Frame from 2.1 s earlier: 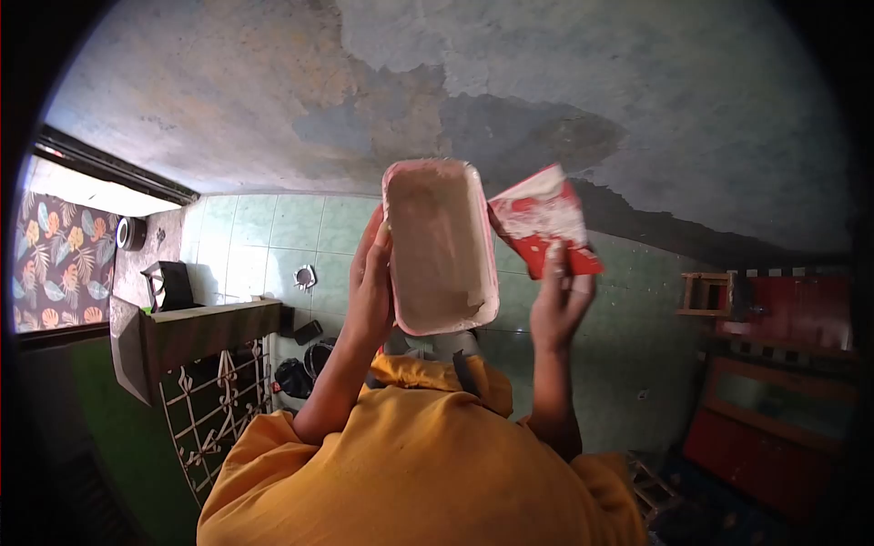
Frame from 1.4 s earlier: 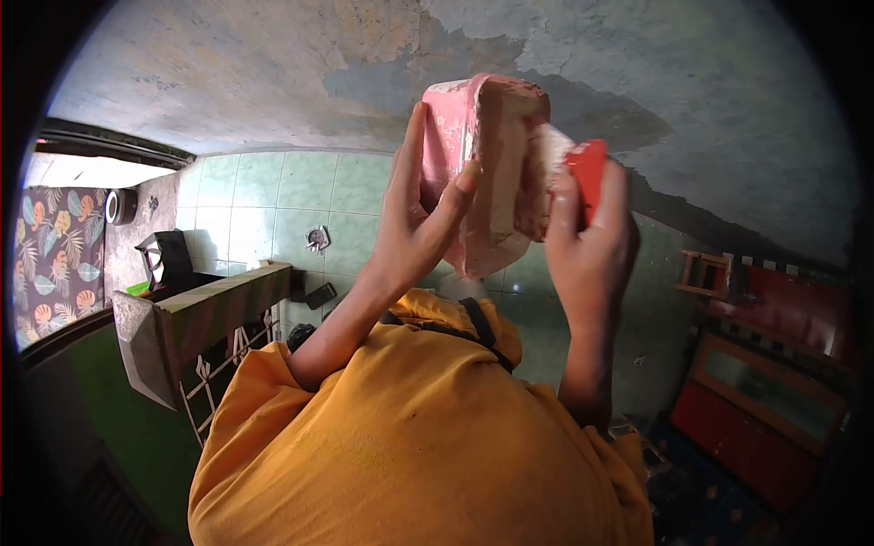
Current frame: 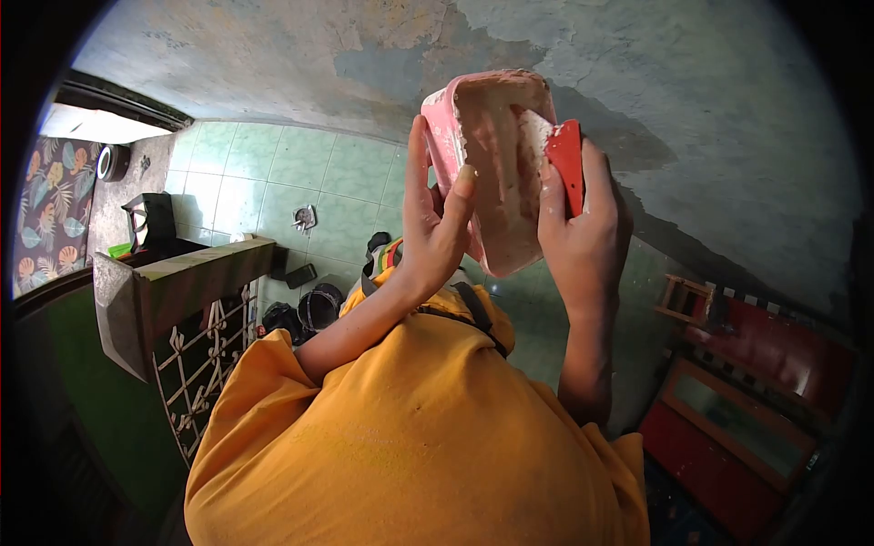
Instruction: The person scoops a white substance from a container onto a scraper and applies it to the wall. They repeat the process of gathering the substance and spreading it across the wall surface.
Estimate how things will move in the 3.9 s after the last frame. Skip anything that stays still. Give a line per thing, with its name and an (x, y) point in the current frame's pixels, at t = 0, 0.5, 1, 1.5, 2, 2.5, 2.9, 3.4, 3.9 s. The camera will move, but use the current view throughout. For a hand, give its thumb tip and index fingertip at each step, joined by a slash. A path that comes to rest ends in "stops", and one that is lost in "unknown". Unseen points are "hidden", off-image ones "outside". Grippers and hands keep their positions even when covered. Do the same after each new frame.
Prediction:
pink plastic container: (489, 168) (473, 166) (459, 168) (457, 165) (458, 176) (505, 209) (492, 233) (434, 231) (420, 241)
red plastic scraper: (549, 161) (493, 151) (487, 161) (472, 162) (515, 173) (575, 210) (574, 172) (528, 116) (517, 118)
left hand: (464, 172)/(418, 118) (427, 160)/(426, 115) (412, 161)/(415, 118) (403, 141)/(411, 122) (405, 147)/(414, 124) (469, 182)/(464, 147) (464, 218)/(455, 198) (410, 216)/(411, 208) (394, 227)/(396, 220)
right hand: (553, 166)/(576, 138) (496, 165)/(514, 127) (493, 169)/(515, 134) (476, 177)/(496, 145) (541, 169)/(545, 160) (591, 207)/(590, 198) (584, 177)/(579, 171) (520, 127)/(525, 110) (519, 131)/(520, 112)

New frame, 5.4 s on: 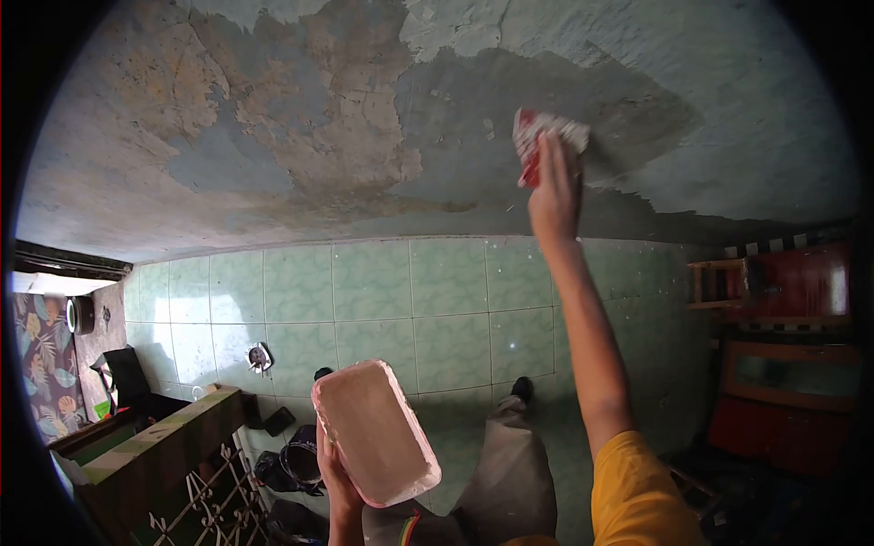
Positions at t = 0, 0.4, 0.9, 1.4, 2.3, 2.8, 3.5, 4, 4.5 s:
pink plastic container: (376, 433) (372, 433) (350, 434) (349, 431) (408, 372) (425, 384) (405, 401) (385, 399) (385, 402)
red plastic scraper: (546, 142) (480, 127) (452, 136) (517, 131) (496, 337) (481, 363) (525, 324) (504, 343) (460, 402)
left hand: (321, 435)/(337, 409) (319, 431)/(333, 407) (301, 435)/(315, 413) (301, 435)/(314, 409) (348, 374)/(345, 346) (367, 387)/(360, 354) (363, 392)/(346, 340) (379, 375)/(361, 317) (398, 350)/(392, 334)
right hand: (547, 170)/(545, 136) (479, 157)/(476, 120) (453, 164)/(449, 130) (523, 160)/(515, 124) (496, 366)/(488, 346) (472, 389)/(478, 361) (545, 331)/(548, 317) (521, 330)/(521, 299) (466, 386)/(459, 367)

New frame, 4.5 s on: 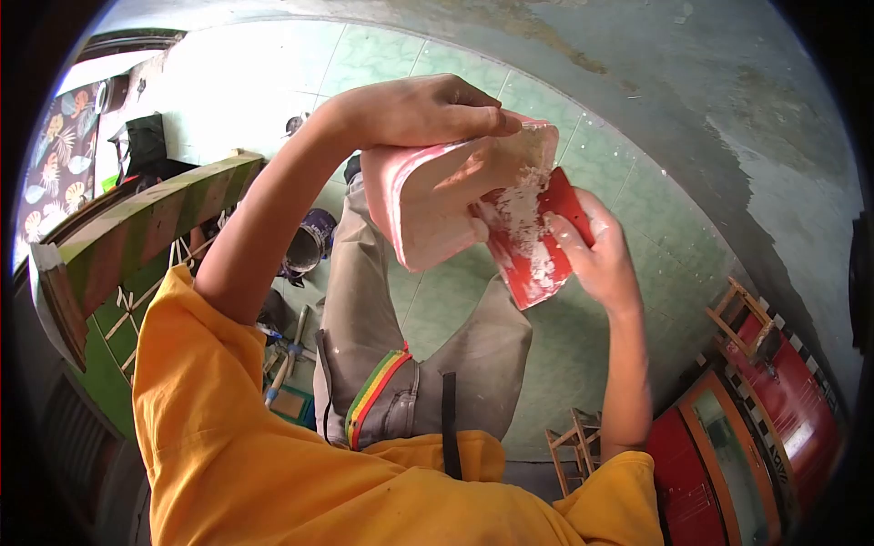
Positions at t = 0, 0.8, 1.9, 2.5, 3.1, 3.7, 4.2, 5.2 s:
pink plastic container: (453, 188) (477, 156) (427, 194) (423, 205) (390, 205) (354, 189) (345, 212) (362, 227)
red plastic scraper: (533, 235) (590, 184) (658, 35) (621, 28) (614, 33) outside outside outside
left hand: (515, 128)/(496, 119) (470, 96)/(474, 97) (398, 150)/(420, 144) (383, 164)/(408, 158) (345, 163)/(380, 159) (309, 147)/(351, 147) (303, 168)/(342, 166) (320, 184)/(354, 178)
right hand: (552, 219)/(550, 196) (608, 188)/(606, 167) (648, 54)/(660, 26) (611, 45)/(620, 20) (607, 58)/(616, 29) (623, 10)/outside (612, 12)/outside (626, 19)/outside

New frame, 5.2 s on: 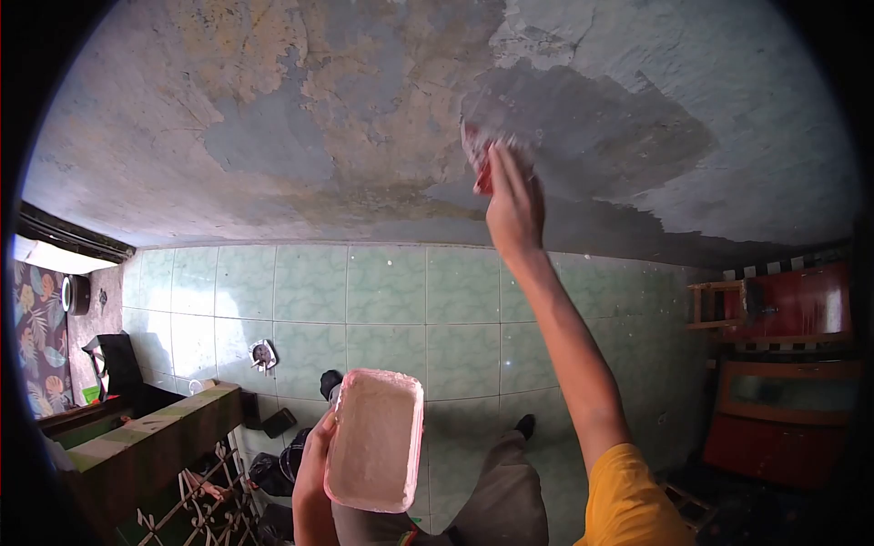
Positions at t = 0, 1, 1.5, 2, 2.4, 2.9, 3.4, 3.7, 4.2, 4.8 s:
pink plastic container: (374, 441) (414, 395) (508, 389) (521, 383) (521, 392) (485, 406) (434, 392) (397, 366) (366, 364) (393, 360)
red plastic scraper: (494, 153) (508, 295) (545, 397) (528, 398) (538, 393) (559, 381) (560, 245) (526, 166) (559, 166) (498, 222)
left hand: (328, 417)/(351, 403) (359, 381)/(373, 362) (471, 405)/(442, 355) (480, 403)/(468, 351) (479, 394)/(452, 347) (436, 394)/(431, 354) (393, 394)/(400, 368) (349, 361)/(364, 343) (318, 363)/(333, 347) (346, 355)/(368, 341)
right hand: (500, 181)/(495, 145) (528, 304)/(517, 287) (549, 403)/(562, 374) (531, 406)/(546, 378) (549, 384)/(550, 369) (580, 370)/(578, 364) (576, 254)/(565, 244) (524, 188)/(526, 163) (551, 192)/(562, 167) (506, 227)/(501, 216)

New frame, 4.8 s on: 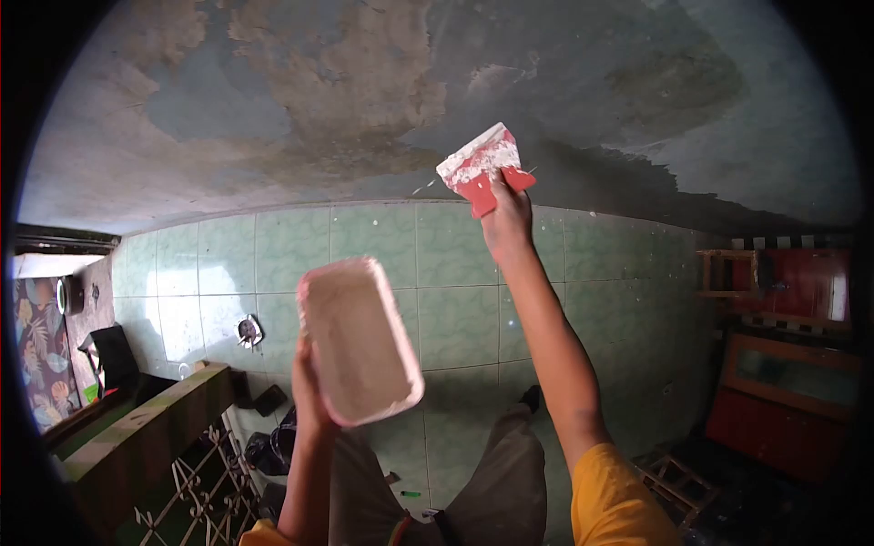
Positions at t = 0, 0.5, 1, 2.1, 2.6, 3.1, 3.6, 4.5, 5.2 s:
pink plastic container: (359, 341) (328, 362) hidden hidden outside (292, 432) (366, 261) (327, 347) (306, 371)
red plastic scraper: (486, 168) (532, 323) (782, 496) hidden outside (449, 540) (478, 226) (453, 130) (465, 44)
left hand: (300, 338)/(331, 318) (192, 327)/(260, 274) unknown
right hand: (497, 173)/(491, 161) (518, 385)/(508, 348) (783, 496)/(827, 423) unknown

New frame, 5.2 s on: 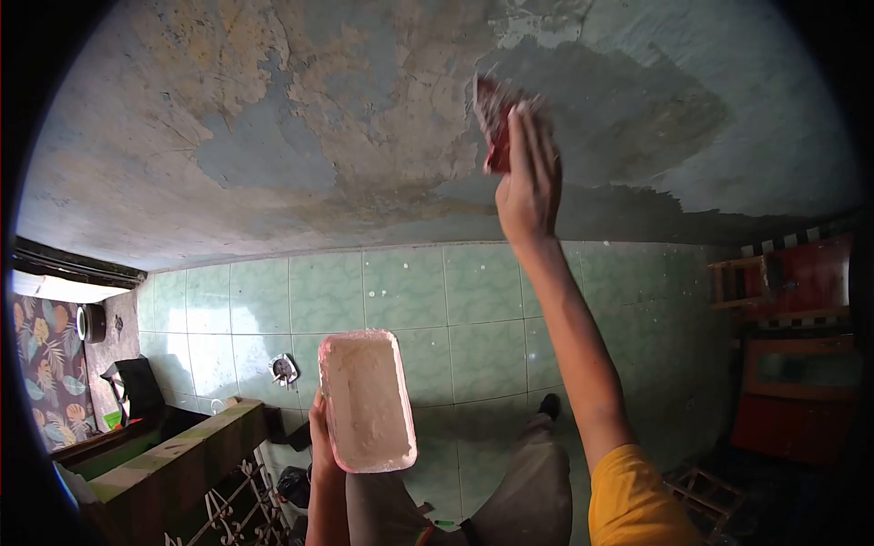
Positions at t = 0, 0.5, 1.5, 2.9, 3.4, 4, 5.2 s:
pink plastic container: (367, 401) (352, 409) (305, 423) (285, 424) (240, 401) hidden hidden
red plastic scraper: (503, 119) (512, 62) outside (401, 1) (363, 144) hidden hidden
left hand: (316, 395)/(338, 375) (298, 404)/(321, 385) (245, 410)/(273, 390) (225, 405)/(259, 387) (171, 382)/(212, 344) unknown
right hand: (519, 152)/(518, 108) (532, 112)/(529, 53) (514, 54)/outside (439, 50)/outside (376, 150)/(373, 132) unknown

